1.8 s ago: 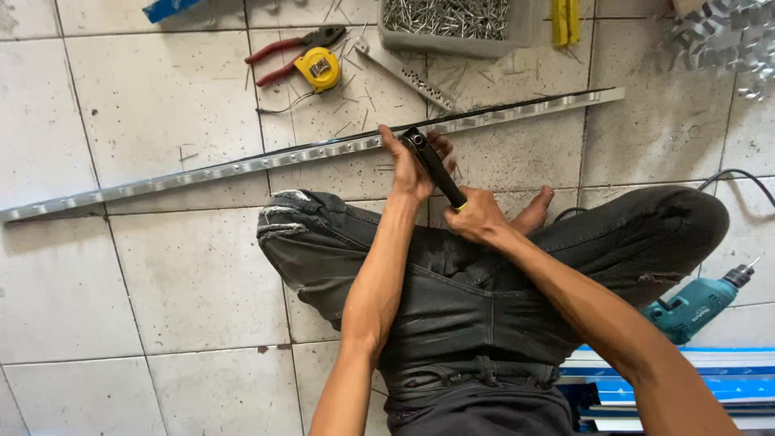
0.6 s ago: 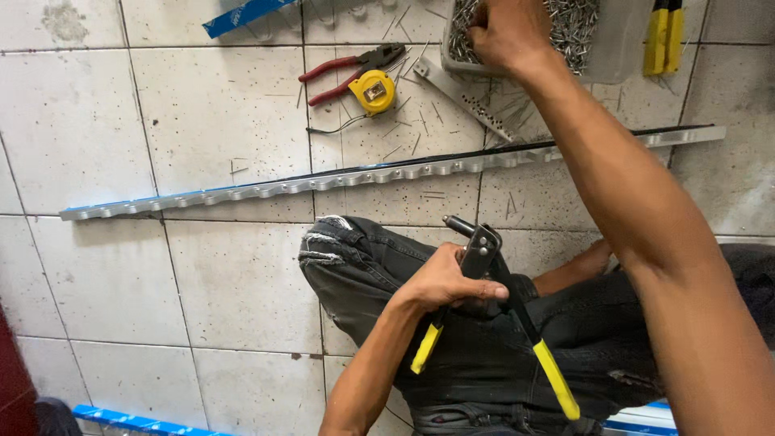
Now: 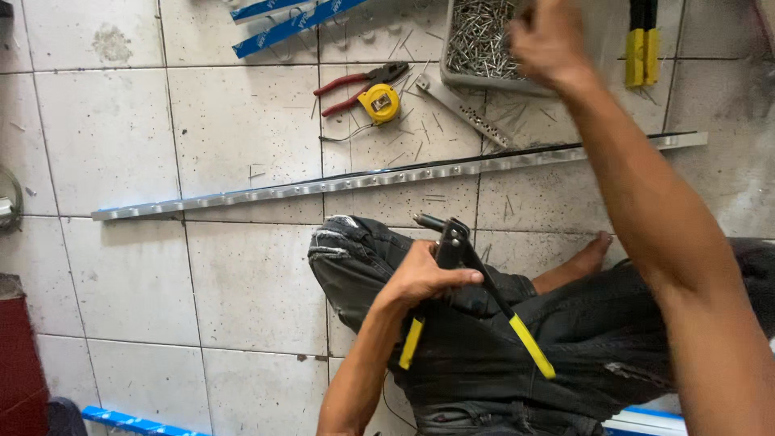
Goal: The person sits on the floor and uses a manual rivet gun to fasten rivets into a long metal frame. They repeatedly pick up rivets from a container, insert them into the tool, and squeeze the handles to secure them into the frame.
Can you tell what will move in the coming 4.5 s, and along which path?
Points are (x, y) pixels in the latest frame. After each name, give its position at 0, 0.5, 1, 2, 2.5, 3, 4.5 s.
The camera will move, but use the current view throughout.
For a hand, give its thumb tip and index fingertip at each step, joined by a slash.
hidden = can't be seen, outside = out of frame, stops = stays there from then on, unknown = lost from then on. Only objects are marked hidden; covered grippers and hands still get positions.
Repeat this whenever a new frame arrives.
black rivet gun with yellow handles: (466, 285) (470, 268) (471, 289) (530, 214) (486, 209) (488, 217) (487, 216)
long aluminium frame rail: (400, 176) (400, 176) (400, 176) (363, 180) (347, 177) (351, 179) (361, 182)
small silver rivet: hidden (589, 269) (559, 289) (472, 169) hidden hidden hidden
left hand: (481, 277)/(464, 277) (509, 271)/(489, 253) (527, 299)/(504, 280) (470, 173)/(475, 163) (442, 171)/(443, 160) (450, 167)/(482, 187) (450, 170)/(485, 187)
right hand: (510, 23)/(516, 23) (585, 268)/(583, 249) (564, 294)/(554, 274) (519, 223)/(529, 197) (481, 234)/(488, 194) (482, 253)/(508, 208) (480, 244)/(498, 240)

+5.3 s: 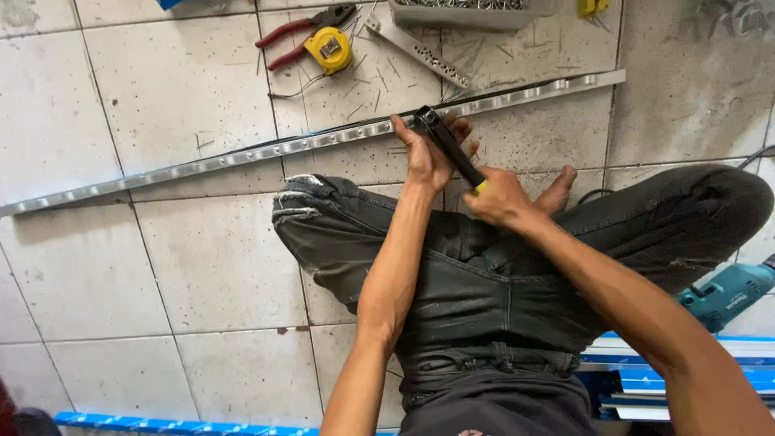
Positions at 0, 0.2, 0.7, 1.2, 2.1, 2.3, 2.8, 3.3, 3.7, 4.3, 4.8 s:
black rivet gun with yellow handles: (459, 160) (488, 154) (477, 136) (474, 210) (439, 226) (437, 230) (433, 238) (433, 236) (433, 237) (550, 187) (465, 159)
long aluminium frame rail: (315, 142) (332, 137) (332, 137) (332, 137) (332, 137) (332, 137) (332, 137) (332, 137) (332, 137) (338, 137) (293, 144)
small silver rivet: hidden hidden hidden hidden (560, 212) (554, 217) (534, 228) (538, 212) (532, 221) (491, 111) (404, 118)
left hand: (389, 117)/(451, 114) (394, 117)/(459, 115) (483, 131)/(476, 132) (483, 211)/(462, 218) (477, 227)/(465, 215) (477, 228)/(463, 217) (497, 237)/(465, 224) (495, 233)/(463, 225) (495, 232)/(465, 224) (466, 138)/(451, 101) (409, 121)/(403, 110)
right hand: (461, 190)/(475, 188) (474, 191)/(486, 198) (511, 87)/(504, 117) outside (560, 208)/(549, 198) (553, 215)/(545, 208) (530, 229)/(529, 221) (544, 215)/(534, 205) (540, 219)/(529, 209) (517, 215)/(504, 196) (459, 168)/(462, 145)

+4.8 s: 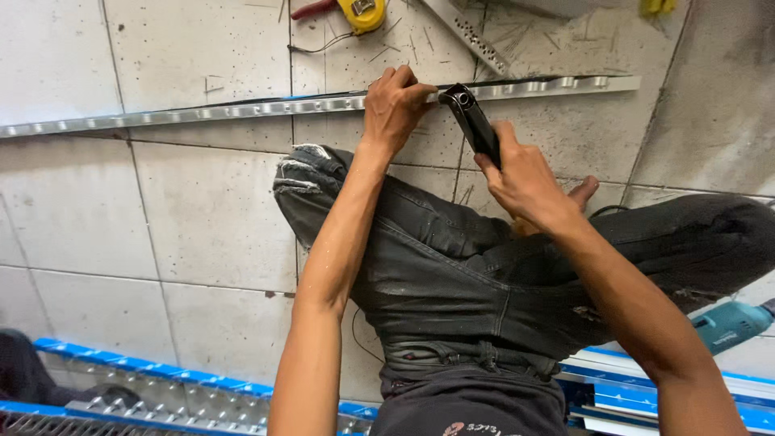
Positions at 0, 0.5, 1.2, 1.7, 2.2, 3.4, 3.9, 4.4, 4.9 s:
black rivet gun with yellow handles: (490, 151) (493, 142) (463, 154) (464, 154) (467, 156) (481, 181) (510, 221) (478, 207) (447, 226)
long aluminium frame rail: (309, 105) (303, 108) (293, 110) (293, 113) (292, 113) (298, 112) stops
left hand: (436, 101)/(432, 88) (438, 105)/(432, 79) (424, 101)/(457, 119) (416, 103)/(453, 118) (416, 104)/(454, 119) (457, 120)/(507, 122) (522, 215)/(516, 193) (503, 216)/(482, 203) (495, 228)/(479, 206)
right hand: (482, 161)/(490, 136) (482, 149)/(487, 97) (468, 188)/(478, 176) (456, 184)/(474, 180) (464, 193)/(479, 179) (469, 215)/(485, 215) outside unknown

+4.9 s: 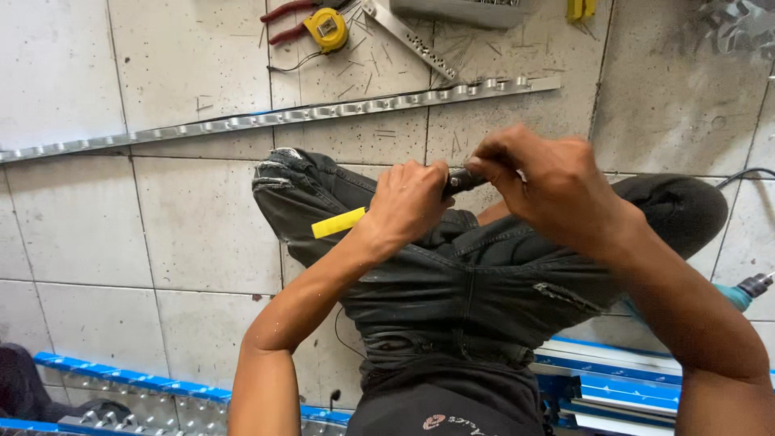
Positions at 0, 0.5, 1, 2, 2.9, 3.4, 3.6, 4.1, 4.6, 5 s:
black rivet gun with yellow handles: (406, 200) (468, 189) (465, 130) (446, 125) (455, 141) (445, 144) (449, 147) (446, 143) (446, 150) (465, 144)
long aluminium frame rail: (272, 117) (272, 117) (282, 111) (272, 109) (257, 114) (254, 114) (257, 113) (263, 118) (266, 123) (272, 123)
small silver rivet: (475, 161) (406, 151) (404, 91) hidden hidden hidden hidden hidden hidden hidden
left hand: (448, 199)/(432, 180) (486, 176)/(472, 114) (413, 99)/(405, 90) (405, 101)/(399, 84) (406, 91)/(438, 112) (400, 94)/(440, 121) (403, 94)/(440, 119) (404, 95)/(440, 116) (384, 99)/(437, 108) (391, 106)/(454, 108)
right hand: (474, 165)/(484, 153) (464, 227)/(457, 199) (452, 138)/(462, 115) (443, 139)/(440, 87) (458, 169)/(470, 169) (451, 178)/(471, 179) (444, 167)/(469, 168) (446, 184)/(467, 184) (446, 185)/(459, 179) (454, 178)/(465, 190)

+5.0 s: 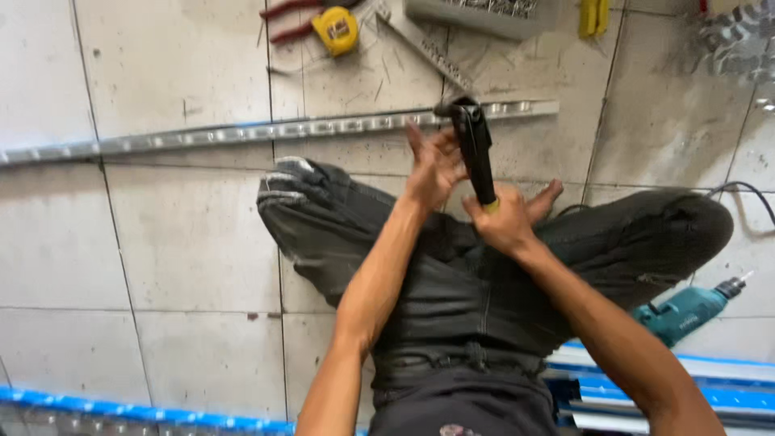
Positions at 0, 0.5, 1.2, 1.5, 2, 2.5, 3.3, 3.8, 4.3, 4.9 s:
black rivet gun with yellow handles: (480, 170) (483, 176) (453, 217) (441, 204) (442, 241) (513, 241) (489, 169) (463, 162) (482, 177) (476, 181)
long aluminium frame rail: (260, 132) (260, 132) (260, 132) (260, 132) (260, 132) (260, 132) (279, 140) (252, 138) (261, 137) (266, 143)
small silver rivet: hidden hidden hidden (580, 26) (577, 241) (478, 167) (434, 126) hidden hidden hidden
left hand: (406, 131)/(468, 133) (488, 172)/(481, 166) (472, 215)/(451, 213) (470, 207)/(457, 198) (482, 239)/(468, 227) (554, 231)/(545, 185) (435, 135)/(437, 122) (403, 134)/(407, 110) (429, 119)/(460, 141) (422, 119)/(455, 137)
right hand: (468, 204)/(480, 216) (500, 55)/(499, 58) outside outside (576, 236)/(570, 235) (484, 256)/(482, 214) (478, 171)/(483, 157) (454, 181)/(467, 168) (473, 190)/(498, 200) (471, 200)/(491, 206)

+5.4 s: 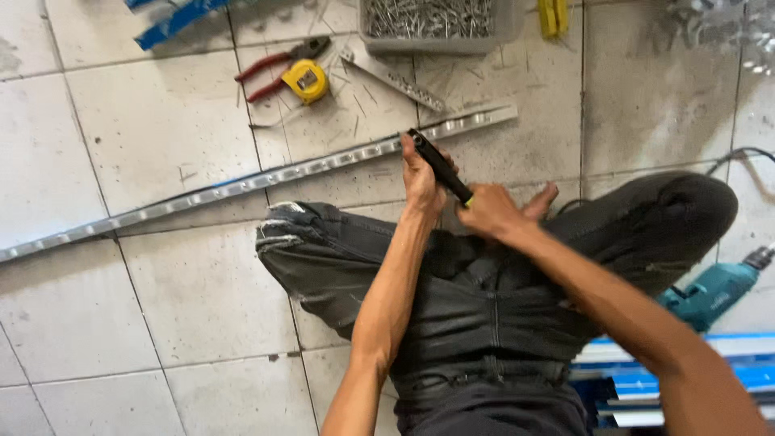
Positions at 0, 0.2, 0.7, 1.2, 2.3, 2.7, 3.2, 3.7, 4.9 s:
black rivet gun with yellow handles: (451, 179) (462, 187) (450, 182) (456, 188) (469, 228) (446, 242) (441, 240) (463, 265) (478, 178)
small silver rivet: hidden hidden hidden hidden hidden hidden (518, 204) hidden (422, 141)
left hand: (400, 137)/(436, 152) (398, 140)/(434, 154) (403, 134)/(443, 151) (403, 137)/(440, 156) (475, 222)/(472, 205) (462, 244)/(442, 246) (485, 243)/(461, 228) (519, 258)/(494, 246) (424, 147)/(424, 136)
right hand: (455, 213)/(470, 211) (457, 217)/(478, 205) (450, 207)/(462, 212) (447, 225)/(465, 212) outside outside (525, 212)/(521, 207) (553, 239)/(555, 233) (466, 179)/(476, 162)

